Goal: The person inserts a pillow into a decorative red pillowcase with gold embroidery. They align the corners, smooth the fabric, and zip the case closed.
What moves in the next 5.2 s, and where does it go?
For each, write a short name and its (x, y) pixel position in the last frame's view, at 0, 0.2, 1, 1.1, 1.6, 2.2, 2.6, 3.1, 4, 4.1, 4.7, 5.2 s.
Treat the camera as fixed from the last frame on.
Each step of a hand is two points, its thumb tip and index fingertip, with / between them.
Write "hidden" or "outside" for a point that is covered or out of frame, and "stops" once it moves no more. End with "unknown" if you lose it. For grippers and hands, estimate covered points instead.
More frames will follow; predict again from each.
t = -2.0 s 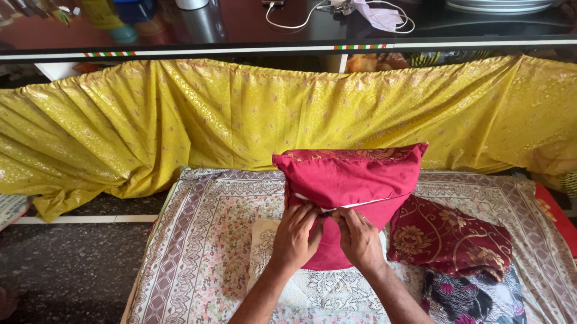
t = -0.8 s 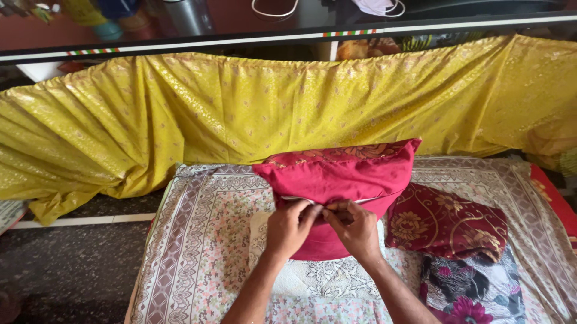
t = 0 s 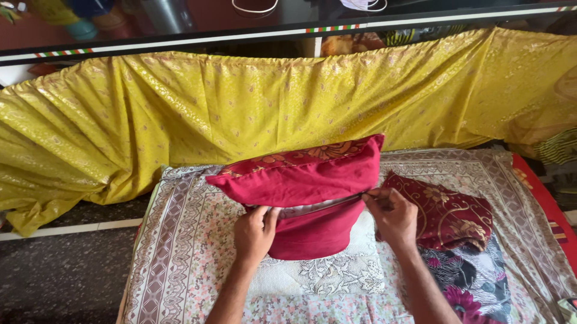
red pillowcase with gold embroidery: (307, 198) (305, 197) (297, 197) (295, 197) (297, 194) (297, 197) (305, 210) (304, 222) (309, 223) (310, 224) (306, 232) (308, 240)
white pillow with pink flowers: (305, 210) (303, 210) (292, 207) (290, 209) (295, 203) (285, 208) (310, 211) (310, 202) (310, 191) (311, 191) (304, 199) (303, 206)
left hand: (277, 207)/(274, 210) (273, 207)/(269, 207) (332, 210)/(319, 185) (342, 214)/(327, 184) (351, 209)/(335, 178) (347, 214)/(343, 185) (303, 223)/(287, 188) (284, 207)/(281, 176) (277, 205)/(259, 164) (278, 206)/(263, 164) (274, 225)/(264, 185) (275, 227)/(261, 190)
right hand: (366, 198)/(372, 193) (371, 194)/(376, 189) (366, 199)/(366, 195) (365, 198)/(366, 193) (374, 193)/(376, 188) (342, 206)/(346, 182) (355, 185)/(357, 181) (351, 175)/(352, 175) (347, 200)/(360, 168) (347, 200)/(365, 163) (340, 216)/(341, 194) (343, 214)/(345, 190)

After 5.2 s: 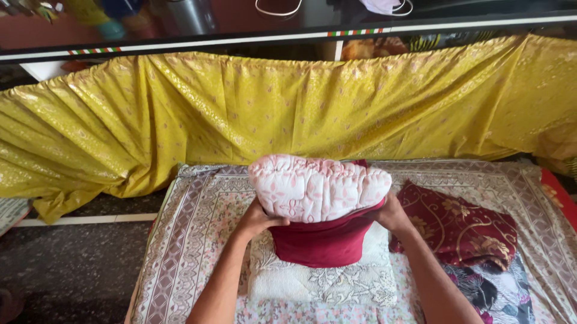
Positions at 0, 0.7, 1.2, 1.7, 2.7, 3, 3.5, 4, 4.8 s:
red pillowcase with gold embroidery: (322, 237) (321, 237) (334, 236) (329, 235) (324, 232) (320, 245) (316, 227) (321, 212) (344, 216)
white pillow with pink flowers: (319, 202) (322, 199) (330, 201) (331, 196) (324, 189) (303, 205) (294, 200) (297, 187) (282, 223)
left hand: (290, 221)/(277, 184) (292, 205)/(283, 183) (289, 207)/(273, 178) (291, 204)/(280, 181) (289, 197)/(253, 175) (329, 227)/(333, 169) (328, 208)/(317, 158) (328, 169)/(323, 139) (256, 232)/(253, 219)
right hand: (360, 213)/(363, 189) (380, 194)/(372, 193) (357, 189)/(359, 194) (351, 187)/(352, 192) (367, 213)/(389, 166) (345, 224)/(369, 176) (352, 213)/(353, 206) (366, 194)/(367, 192) (350, 244)/(354, 241)

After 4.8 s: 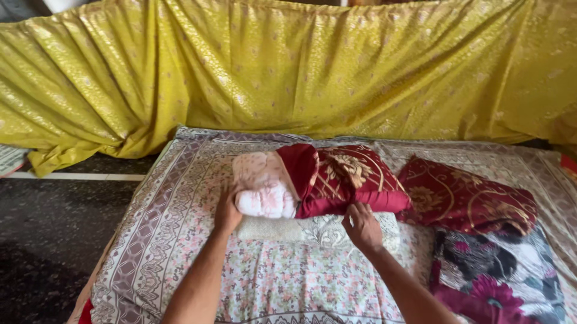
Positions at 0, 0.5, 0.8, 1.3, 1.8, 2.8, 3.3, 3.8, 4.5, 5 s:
red pillowcase with gold embroidery: (341, 183) (340, 184) (337, 182) (352, 185) (385, 186) (348, 183) (353, 181) (350, 181) (340, 195) (343, 195)
white pillow with pink flowers: (275, 186) (272, 189) (261, 184) (264, 188) (281, 186) (266, 178) (270, 181) (267, 183) (260, 184) (262, 185)
left hand: (247, 197)/(244, 182) (269, 195)/(248, 183) (263, 198)/(248, 179) (264, 194)/(254, 183) (273, 190)/(254, 181) (271, 194)/(268, 178) (284, 219)/(285, 180) (270, 207)/(272, 187) (260, 223)/(262, 200) (256, 212)/(260, 196)
right hand: (346, 214)/(351, 211) (364, 184)/(367, 189) (395, 168)/(393, 178) (424, 153)/(428, 157) (466, 156)/(473, 165) (311, 170)/(309, 162) (349, 219)/(349, 209) (356, 214)/(358, 209) (393, 172)/(396, 168) (418, 178)/(408, 187)

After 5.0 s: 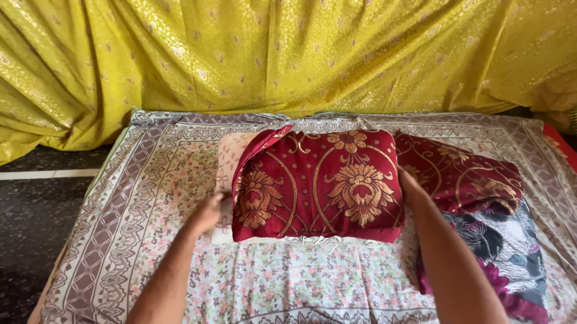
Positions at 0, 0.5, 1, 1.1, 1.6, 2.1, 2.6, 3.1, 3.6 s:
red pillowcase with gold embroidery: (317, 184) (332, 178) (348, 181) (347, 181) (343, 184) (319, 186) (319, 190) (347, 178) (336, 168)
white pillow with pink flowers: (226, 180) (225, 180) (227, 188) (229, 189) (216, 187) (216, 187) (224, 188) (249, 179) (245, 177)
left hand: (220, 211)/(224, 193) (231, 189)/(223, 193) (215, 193)/(199, 195) (218, 188)/(198, 175) (294, 144)/(280, 144) (233, 147)/(228, 144) (227, 161)/(214, 177) (229, 155)/(211, 162) (271, 211)/(260, 164)
right hand: (395, 163)/(384, 173) (433, 122)/(440, 128) (456, 122)/(453, 134) (446, 122)/(445, 133) (415, 122)/(417, 131) (377, 143)/(394, 152) (377, 152)/(380, 156) (419, 134)/(425, 139) (396, 190)/(387, 208)

